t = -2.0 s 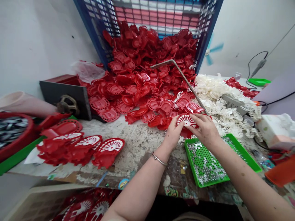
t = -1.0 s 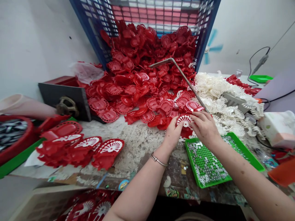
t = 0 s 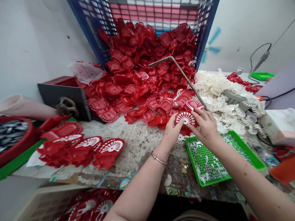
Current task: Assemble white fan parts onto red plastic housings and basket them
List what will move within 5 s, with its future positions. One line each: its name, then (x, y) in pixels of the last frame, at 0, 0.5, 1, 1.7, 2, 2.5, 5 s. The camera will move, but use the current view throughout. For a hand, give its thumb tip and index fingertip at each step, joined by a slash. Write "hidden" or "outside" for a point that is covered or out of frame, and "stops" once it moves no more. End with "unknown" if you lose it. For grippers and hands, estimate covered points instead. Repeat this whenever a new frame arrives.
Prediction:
red housing with white fan: (185, 122) (188, 122) (189, 124) (188, 124) (188, 123) (190, 128) (137, 153)
left hand: (184, 119)/(182, 113) (187, 120)/(185, 114) (188, 121)/(186, 114) (186, 120)/(186, 115) (185, 120)/(185, 114) (187, 119)/(189, 115) (172, 116)/(178, 114)
right hand: (188, 122)/(191, 112) (189, 121)/(189, 115) (190, 121)/(189, 116) (189, 121)/(189, 114) (190, 122)/(189, 115) (190, 118)/(188, 117) (159, 114)/(158, 114)

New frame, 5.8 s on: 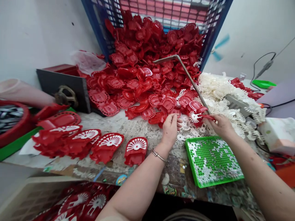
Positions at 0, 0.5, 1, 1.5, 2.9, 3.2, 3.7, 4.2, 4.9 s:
red plastic housing: (206, 118) (213, 113) (215, 108) (185, 119) (189, 115) (183, 115) (180, 119) (187, 124) (188, 124)
white plastic fan part: hidden (214, 111) (216, 104) (184, 116) hidden hidden hidden hidden hidden
white plastic fan part: hidden hidden hidden hidden hidden hidden hidden (205, 116) (188, 119)
left hand: (176, 115)/(178, 116) (181, 115)/(182, 118) (186, 117)/(184, 116) (180, 116)/(181, 115) (185, 120)/(188, 112) (185, 121)/(191, 111) (176, 118)/(177, 115) (183, 116)/(182, 118) (186, 117)/(187, 117)
right hand: (207, 119)/(207, 119) (216, 110)/(213, 114) (219, 104)/(216, 107) (190, 113)/(189, 116) (209, 120)/(213, 120) (209, 120)/(213, 119) (217, 113)/(219, 112) (205, 114)/(203, 111) (189, 119)/(188, 115)

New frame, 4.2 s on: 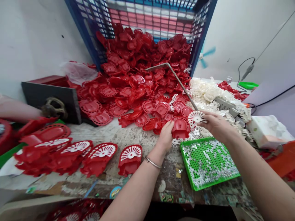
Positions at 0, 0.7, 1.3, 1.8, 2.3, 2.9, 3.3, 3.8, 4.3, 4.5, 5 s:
red plastic housing: (180, 128) (181, 128) (182, 128) (162, 120) (157, 119) (160, 118) (187, 130) (218, 167) (228, 208) (229, 212) (223, 205)
white plastic fan part: (197, 118) (181, 123) (182, 123) (161, 116) (156, 115) (159, 114) (187, 126) hidden hidden hidden hidden
white plastic fan part: hidden hidden hidden hidden (175, 126) (184, 119) (202, 132) (226, 168) (227, 199) (228, 202) (223, 196)
left hand: (176, 121)/(176, 123) (179, 121)/(180, 121) (181, 124)/(180, 119) (158, 117)/(156, 114) (150, 116)/(148, 115) (153, 116)/(152, 113) (182, 125)/(183, 119) (215, 160)/(215, 151) (219, 191)/(217, 182) (218, 190)/(218, 185) (215, 188)/(212, 182)
right hand: (196, 117)/(195, 114) (182, 123)/(181, 119) (181, 124)/(180, 122) (182, 128)/(181, 130) (166, 140)/(168, 137) (187, 119)/(187, 126) (208, 133)/(203, 134) (233, 166)/(221, 162) (236, 197)/(230, 199) (235, 195)/(227, 191) (224, 207)/(220, 173)

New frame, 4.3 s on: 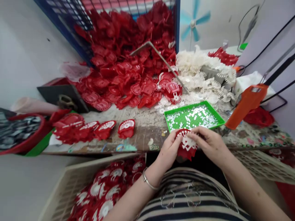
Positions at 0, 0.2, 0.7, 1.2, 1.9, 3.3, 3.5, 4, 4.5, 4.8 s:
red plastic housing: (186, 144) (187, 146) (184, 144) (179, 143) (178, 143) (177, 144) (176, 143) (170, 141) (172, 142) (174, 143)
white plastic fan part: (186, 139) (188, 141) (184, 139) (179, 139) (177, 139) (176, 139) (175, 138) (169, 137) (171, 138) (173, 140)
left hand: (182, 136)/(184, 133) (181, 135)/(185, 134) (179, 134)/(181, 133) (172, 131)/(177, 132) (175, 136)/(175, 132) (175, 140)/(176, 129) (173, 139)/(174, 130) (168, 137)/(166, 129) (169, 138)/(167, 130) (171, 141)/(170, 131)
right hand: (188, 135)/(188, 138) (191, 135)/(188, 135) (182, 143)/(184, 125) (179, 147)/(181, 130) (176, 149)/(176, 131) (178, 141)/(179, 134) (179, 141)/(180, 131) (242, 118)/(257, 106) (209, 133)/(215, 120) (185, 145)/(187, 131)

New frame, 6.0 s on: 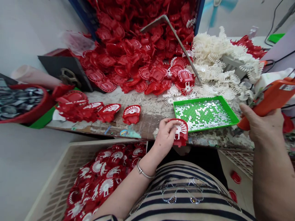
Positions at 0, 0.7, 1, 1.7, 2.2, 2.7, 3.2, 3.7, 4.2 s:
orange electric screwdriver: (270, 101) (268, 102) (268, 96) (214, 77) (214, 77) (214, 78) (216, 78) (220, 73) (212, 81)
right hand: (238, 105)/(258, 104) (234, 107)/(245, 104) (235, 100)/(243, 99) (200, 86)/(205, 87) (201, 86)/(205, 87) (200, 86)/(205, 87) (201, 85)/(205, 88) (203, 83)/(207, 85) (197, 89)/(202, 90)

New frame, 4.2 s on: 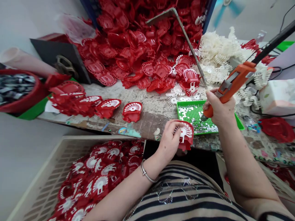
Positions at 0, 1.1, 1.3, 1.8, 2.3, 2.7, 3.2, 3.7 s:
orange electric screwdriver: (231, 86) (246, 87) (235, 93) (215, 91) (210, 93) (208, 94) (206, 95) (202, 96)
right hand: (206, 92)/(210, 93) (215, 86)/(221, 89) (205, 90)/(211, 93) (186, 95)/(192, 96) (185, 94)/(190, 96) (184, 95)/(188, 95) (181, 97)/(186, 98) (176, 99)/(183, 100)

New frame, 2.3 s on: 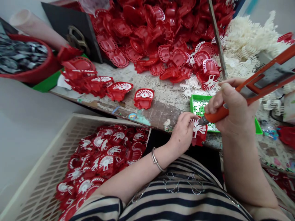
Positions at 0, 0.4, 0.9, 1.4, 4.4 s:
red housing with white fan: (144, 98) (144, 98) (144, 98) (144, 98) (150, 99)
orange electric screwdriver: (258, 84) (255, 86) (252, 86) (249, 86) (263, 138)
left hand: (191, 124)/(198, 120) (191, 124)/(199, 120) (191, 123)/(199, 120) (191, 124)/(200, 119) (156, 104)/(151, 101)
right hand: (221, 84)/(224, 87) (220, 84)/(224, 85) (214, 87)/(220, 88) (209, 88)/(216, 90) (245, 123)/(257, 117)

